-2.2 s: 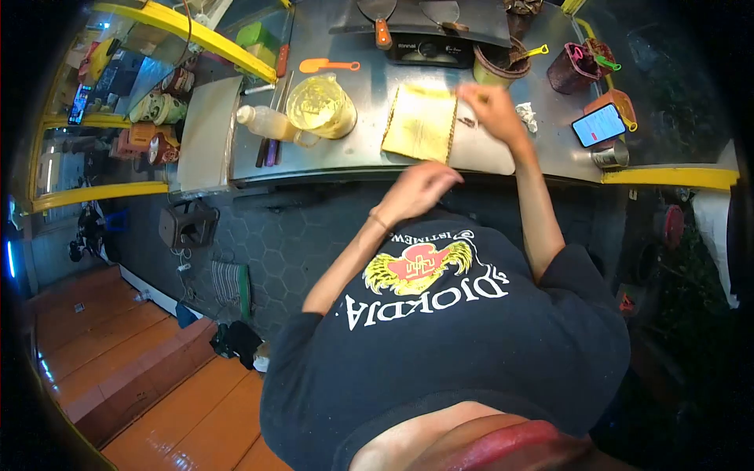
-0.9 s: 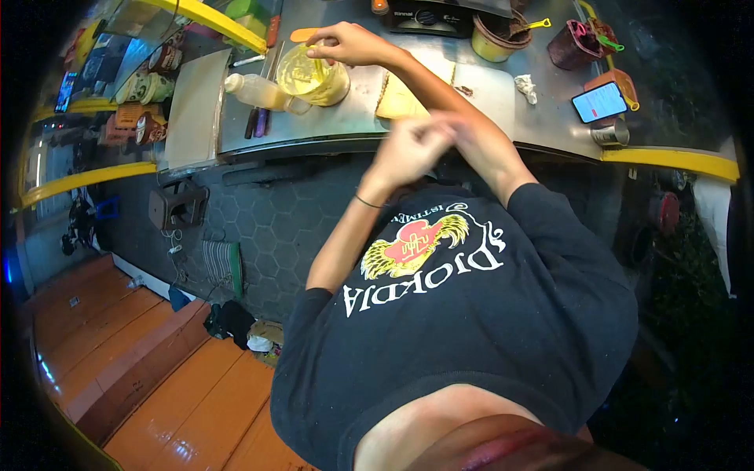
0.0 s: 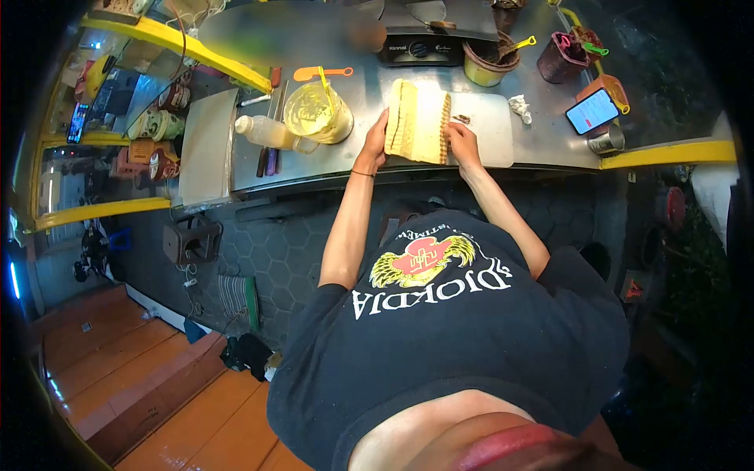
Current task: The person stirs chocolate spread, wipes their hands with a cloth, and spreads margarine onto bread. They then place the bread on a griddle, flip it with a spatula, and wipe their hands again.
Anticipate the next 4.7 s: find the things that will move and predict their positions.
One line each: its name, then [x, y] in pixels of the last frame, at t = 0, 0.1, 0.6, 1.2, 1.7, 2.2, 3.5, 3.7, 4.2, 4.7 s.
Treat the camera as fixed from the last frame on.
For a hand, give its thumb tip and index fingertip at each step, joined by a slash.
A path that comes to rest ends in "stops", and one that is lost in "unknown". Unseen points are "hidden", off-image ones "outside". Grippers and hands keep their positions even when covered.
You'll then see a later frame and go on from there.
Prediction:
sliced bread loaf: [417, 121] [419, 121] [412, 119] outside outside outside stops
left hand: [385, 107]/[403, 107] [384, 110]/[404, 108] [365, 120]/[390, 109] outside outside outside [406, 161]/[405, 151] [411, 144]/[411, 132] [407, 150]/[410, 133] [405, 152]/[410, 132]
right hand: [445, 124]/[443, 122] [446, 121]/[442, 121] [455, 97]/[431, 105] [509, 115]/[494, 112] [495, 173]/[486, 168] [512, 327]/[513, 325] [464, 152]/[479, 130] [460, 143]/[478, 123] [451, 133]/[473, 116] [447, 130]/[462, 112]

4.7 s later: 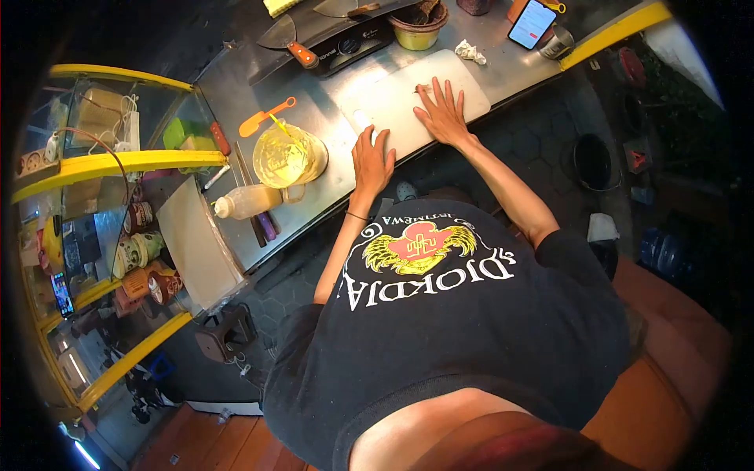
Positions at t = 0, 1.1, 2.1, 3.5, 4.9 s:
crumpled used tissue: [470, 52] [470, 52] [576, 124] [596, 121] [513, 101]
left hand: [392, 149]/[387, 128] [487, 100]/[483, 91] [634, 119]/[632, 127] [640, 123]/[639, 130] [559, 91]/[565, 95]
right hand: [417, 108]/[421, 84] [710, 308]/[669, 315] [650, 155]/[639, 137] [644, 136]/[647, 132] [595, 104]/[583, 90]

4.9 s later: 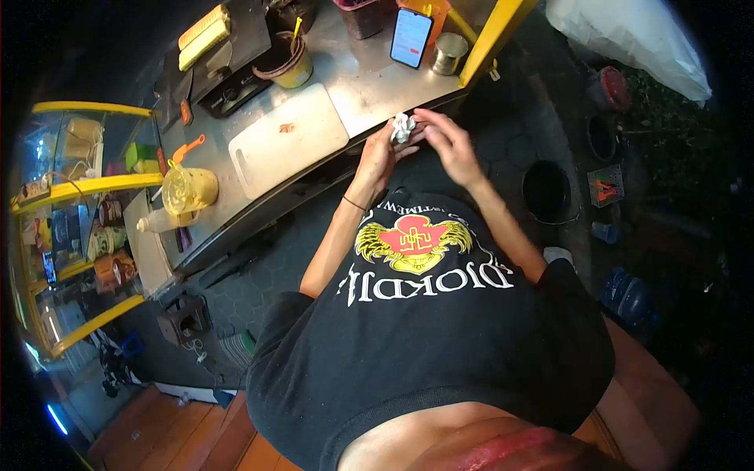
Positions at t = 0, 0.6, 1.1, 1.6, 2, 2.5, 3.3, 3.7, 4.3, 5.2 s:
crumpled used tissue: [403, 127] [402, 128] [416, 125] [601, 92] hidden hidden hidden hidden hidden hidden
white plastic bag: [630, 41] [630, 41] [630, 41] [630, 41] [639, 17] [639, 4] outside [629, 3] stops
left hand: [391, 118]/[410, 120] [396, 117]/[415, 117] [410, 117]/[428, 115] [403, 137]/[405, 131] [392, 167]/[391, 172] [409, 237]/[415, 243] [416, 253]/[419, 255] [379, 260]/[381, 259] [349, 276]/[353, 275] [130, 282]/[133, 278]
right hand: [430, 127]/[418, 111] [459, 144]/[446, 122] [435, 135]/[434, 109] [630, 114]/[647, 105] unknown

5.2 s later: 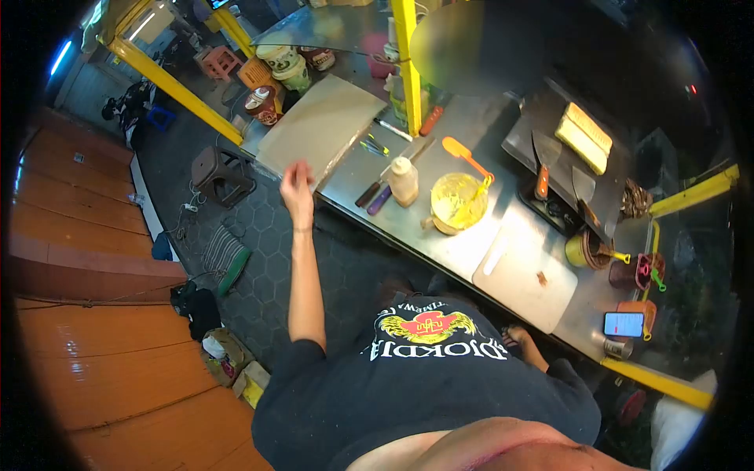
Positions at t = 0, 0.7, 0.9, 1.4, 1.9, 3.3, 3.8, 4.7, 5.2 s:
white tissue sheet: hidden hidden hidden outside [460, 284] [550, 341] [565, 348] [543, 363] [512, 349]
left hand: [301, 162]/[306, 161] outside outside outside [459, 285]/[472, 276] [566, 329]/[560, 335] [579, 328]/[577, 337] [549, 343]/[548, 338] [517, 327]/[517, 320]
right hand: [502, 325]/[500, 332] [432, 327]/[429, 325] [403, 335]/[400, 333] [427, 328]/[423, 326] [442, 326]/[474, 309] [563, 346]/[574, 340] [589, 345]/[588, 341] [564, 343]/[552, 343] [532, 325]/[518, 326]

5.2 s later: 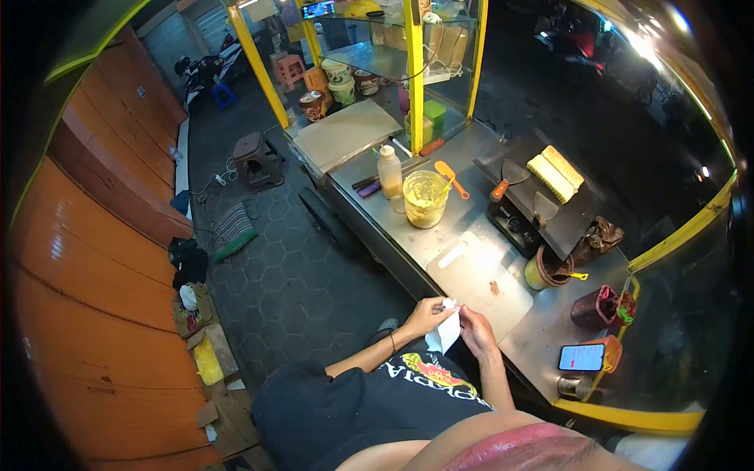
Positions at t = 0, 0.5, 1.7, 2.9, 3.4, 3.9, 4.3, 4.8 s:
white tissue sheet: [444, 329] [393, 262] [342, 229] [354, 241] [353, 245] [364, 251] [364, 242] [377, 247]
left hand: [452, 306]/[455, 303] [419, 262]/[427, 269] [379, 246]/[387, 245] [387, 254]/[397, 255] [383, 260]/[397, 257] [389, 267]/[398, 264] [396, 252]/[402, 252] [398, 252]/[403, 261]
right hand: [467, 304]/[453, 305] [441, 264]/[424, 265] [406, 237]/[383, 243] [417, 258]/[394, 261] [417, 255]/[397, 258] [417, 264]/[402, 268] [413, 259]/[405, 258] [414, 262]/[414, 260]

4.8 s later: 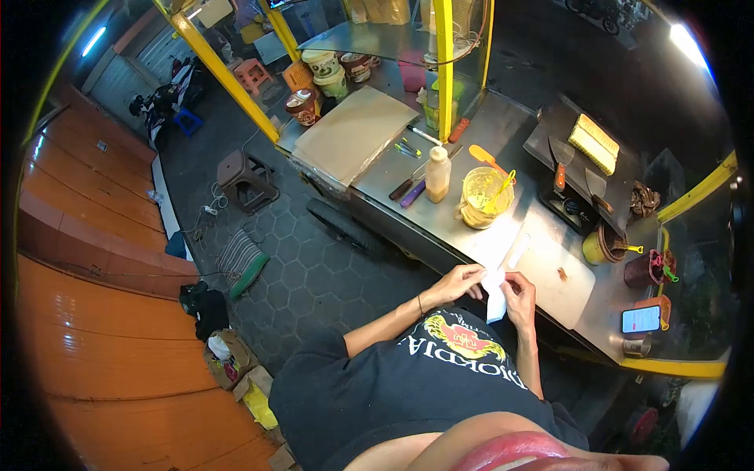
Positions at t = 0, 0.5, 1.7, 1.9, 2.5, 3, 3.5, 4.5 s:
yellow plastic spreader: [503, 185] [503, 185] [503, 185] [499, 190] [507, 210] [501, 227] [502, 231] [615, 178]
white tissue sheet: [495, 294] [479, 286] [572, 237] stops
clear jug of margarine: [485, 197] [485, 197] [485, 197] [485, 197] [498, 215] [499, 221] [501, 217] [484, 199]
left hand: [485, 273]/[488, 280] [490, 267]/[487, 268] [481, 235]/[476, 234] [470, 214]/[457, 198] [484, 238]/[477, 206] [484, 244]/[480, 213] [487, 239]/[481, 209] [555, 172]/[561, 188]
right hand: [502, 280]/[501, 276] [495, 280]/[496, 270] [539, 183]/[540, 171] [515, 169]/[513, 165] [525, 209]/[526, 212] [523, 229]/[518, 233] [522, 229]/[515, 232] [618, 194]/[615, 187]

